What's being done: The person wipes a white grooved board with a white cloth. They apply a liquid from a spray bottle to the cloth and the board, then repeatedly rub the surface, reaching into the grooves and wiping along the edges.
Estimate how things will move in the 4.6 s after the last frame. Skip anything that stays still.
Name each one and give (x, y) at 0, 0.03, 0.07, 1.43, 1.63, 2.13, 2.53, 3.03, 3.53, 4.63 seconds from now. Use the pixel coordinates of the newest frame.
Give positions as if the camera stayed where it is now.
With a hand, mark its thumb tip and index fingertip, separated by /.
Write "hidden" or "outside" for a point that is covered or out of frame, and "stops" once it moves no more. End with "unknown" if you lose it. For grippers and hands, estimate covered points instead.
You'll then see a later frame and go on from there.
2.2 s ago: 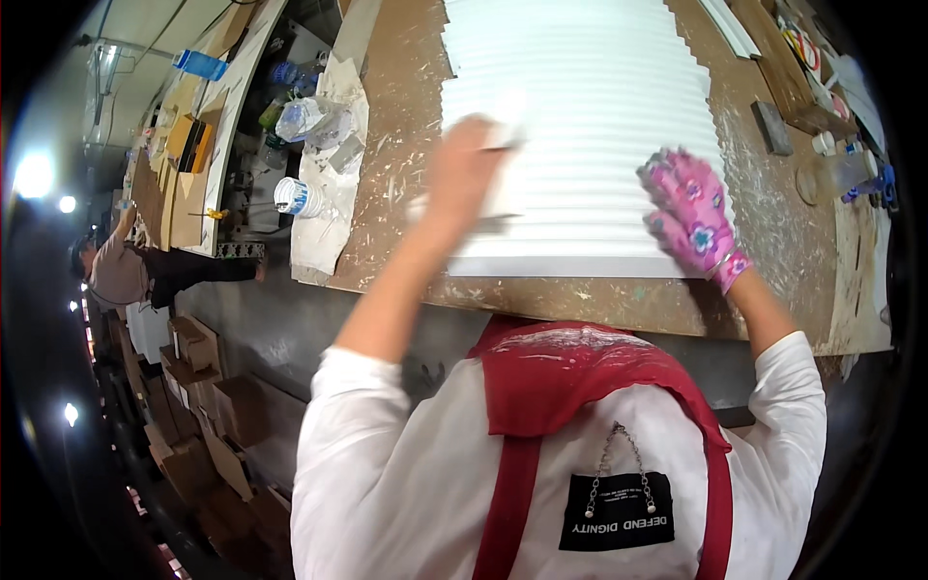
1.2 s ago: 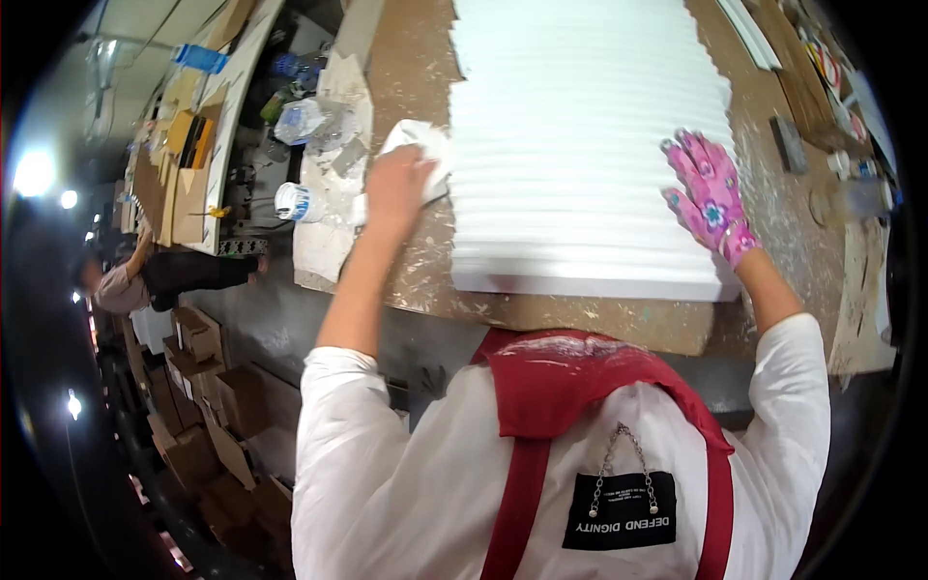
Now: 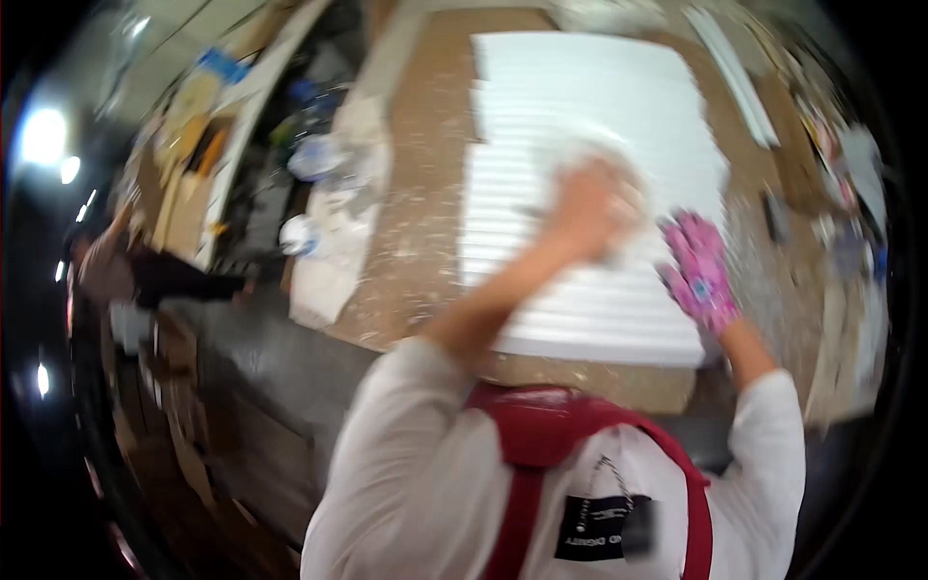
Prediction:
white cloth: (592, 174) (629, 211) (634, 220) (620, 184) (511, 131) (452, 141) (510, 133) (629, 142) (608, 78) (454, 84)
left hand: (618, 220)/(615, 198) (638, 239)/(635, 216) (641, 243)/(641, 218) (625, 214)/(629, 173) (498, 160)/(497, 138) (457, 160)/(452, 158) (522, 155)/(525, 149) (637, 164)/(646, 142) (633, 110)/(637, 96) (450, 98)/(443, 88)
right hand: (671, 272)/(680, 229) (669, 272)/(679, 229) (671, 270)/(680, 228) (666, 244)/(678, 202) (667, 249)/(669, 205) (666, 252)/(670, 209) (686, 196)/(694, 167) (683, 195)/(690, 167) (683, 145)/(690, 118) (673, 149)/(684, 125)

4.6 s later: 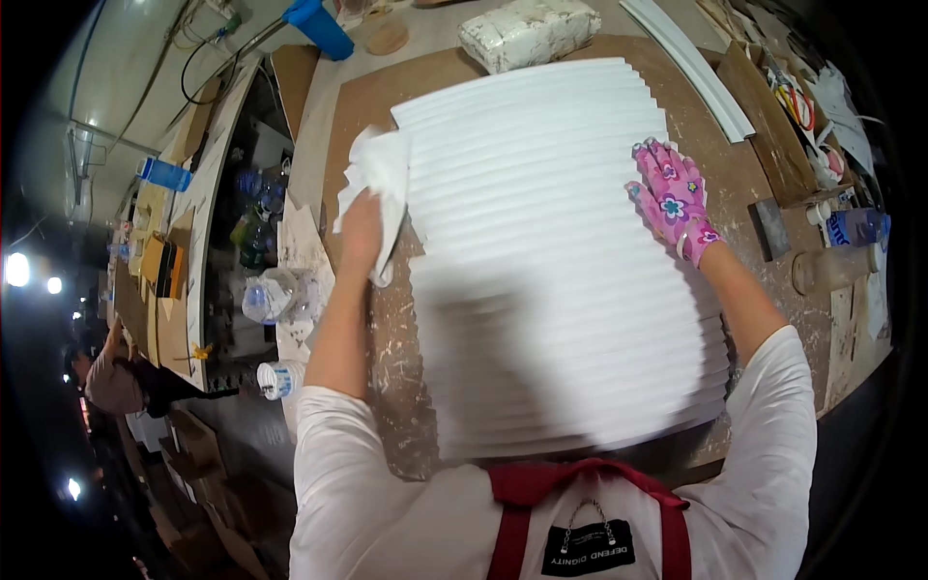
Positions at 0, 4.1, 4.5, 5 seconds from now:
right hand: (638, 187)/(644, 151) (625, 277)/(634, 230) (622, 272)/(632, 229) (627, 276)/(637, 237)

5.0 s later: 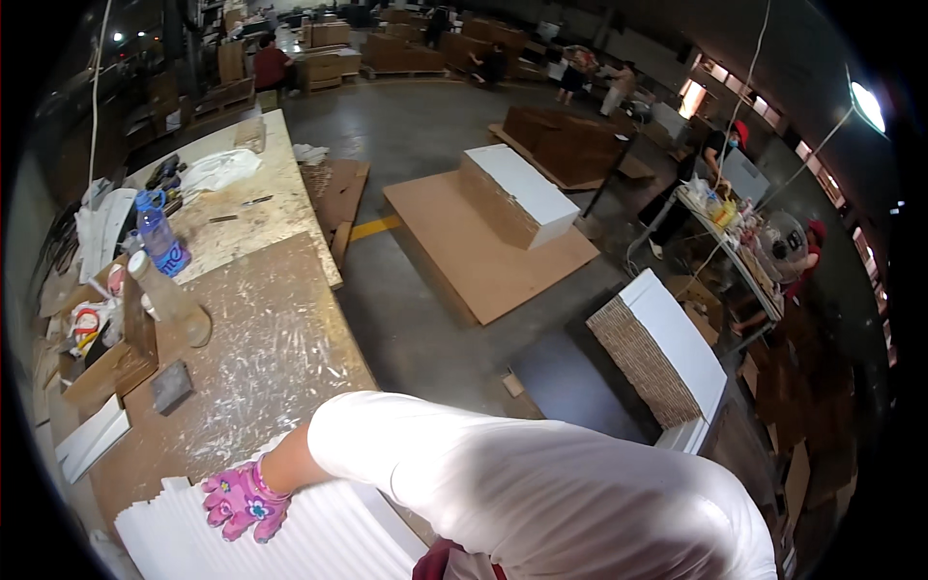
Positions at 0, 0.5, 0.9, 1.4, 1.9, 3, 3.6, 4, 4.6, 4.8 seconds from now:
right hand: (265, 538)/(233, 538) (269, 539)/(234, 540) (253, 519)/(220, 522) (238, 505)/(214, 513) outside outside outside outside outside outside

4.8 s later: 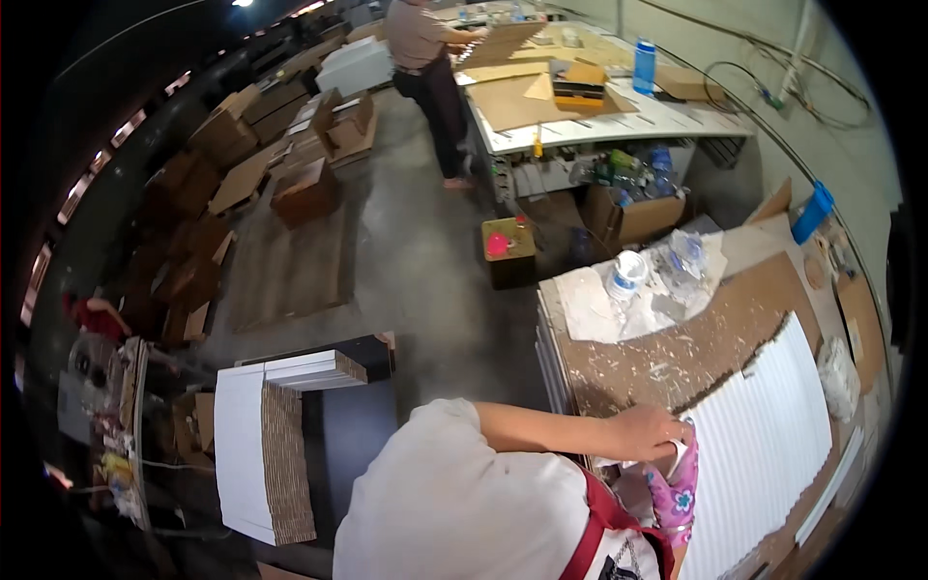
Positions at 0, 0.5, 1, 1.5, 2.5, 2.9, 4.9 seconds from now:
white cloth: (650, 473) (653, 473) (677, 445) (685, 456) (700, 528) (691, 555) outside
left hand: (668, 450)/(681, 441) (661, 474)/(668, 463) (675, 432)/(690, 403) (686, 422)/(690, 407) (722, 522)/(727, 512) (735, 513)/(743, 506) unknown
right hand: (652, 470)/(685, 427) (679, 468)/(687, 443) (709, 443)/(711, 421) (715, 492)/(719, 473) outside outside/(691, 575) outside

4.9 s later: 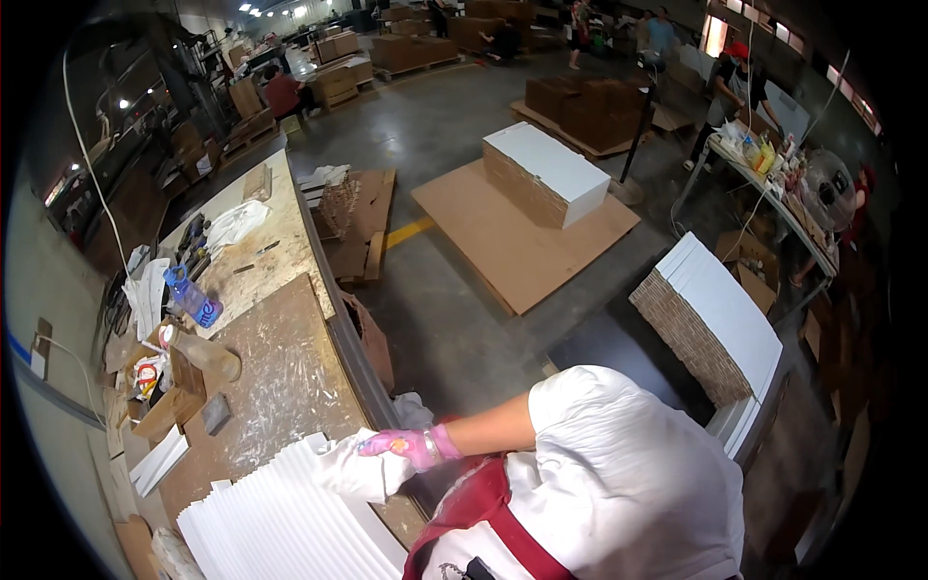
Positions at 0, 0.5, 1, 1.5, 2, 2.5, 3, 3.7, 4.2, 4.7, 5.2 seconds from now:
white cloth: (360, 468) (394, 465) (342, 438) (226, 506) outside outside outside (176, 512) (199, 556) (207, 568) (203, 563)
right hand: (359, 452)/(347, 463) (397, 447)/(384, 455) (342, 419)/(325, 436) (219, 498)/(199, 496) (289, 578)/outside (292, 579)/outside (293, 578)/outside (173, 510)/(176, 513) (199, 552)/(200, 557) (211, 566)/(207, 570) (204, 553)/(201, 558)

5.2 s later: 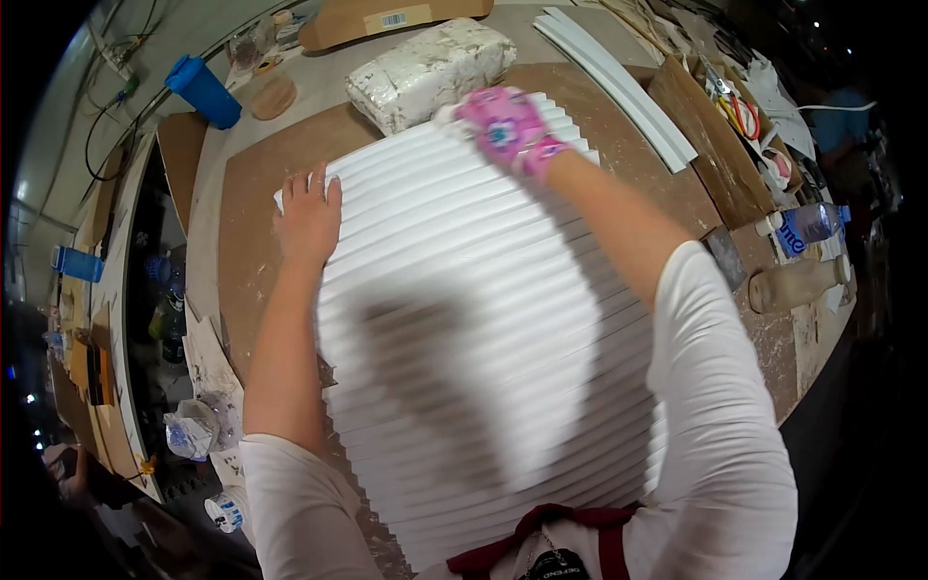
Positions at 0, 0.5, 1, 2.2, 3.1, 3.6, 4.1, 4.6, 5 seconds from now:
white cloth: (464, 119) (437, 136) (572, 118) (366, 168) (516, 89) (516, 165) (521, 131) (349, 102) (329, 158)
right hand: (487, 128)/(473, 116) (469, 139)/(455, 123) (572, 125)/(563, 119) (400, 176)/(384, 162) (538, 112)/(526, 99) (566, 171)/(550, 156) (555, 108)/(520, 114) (505, 127)/(503, 94) (503, 130)/(508, 98)

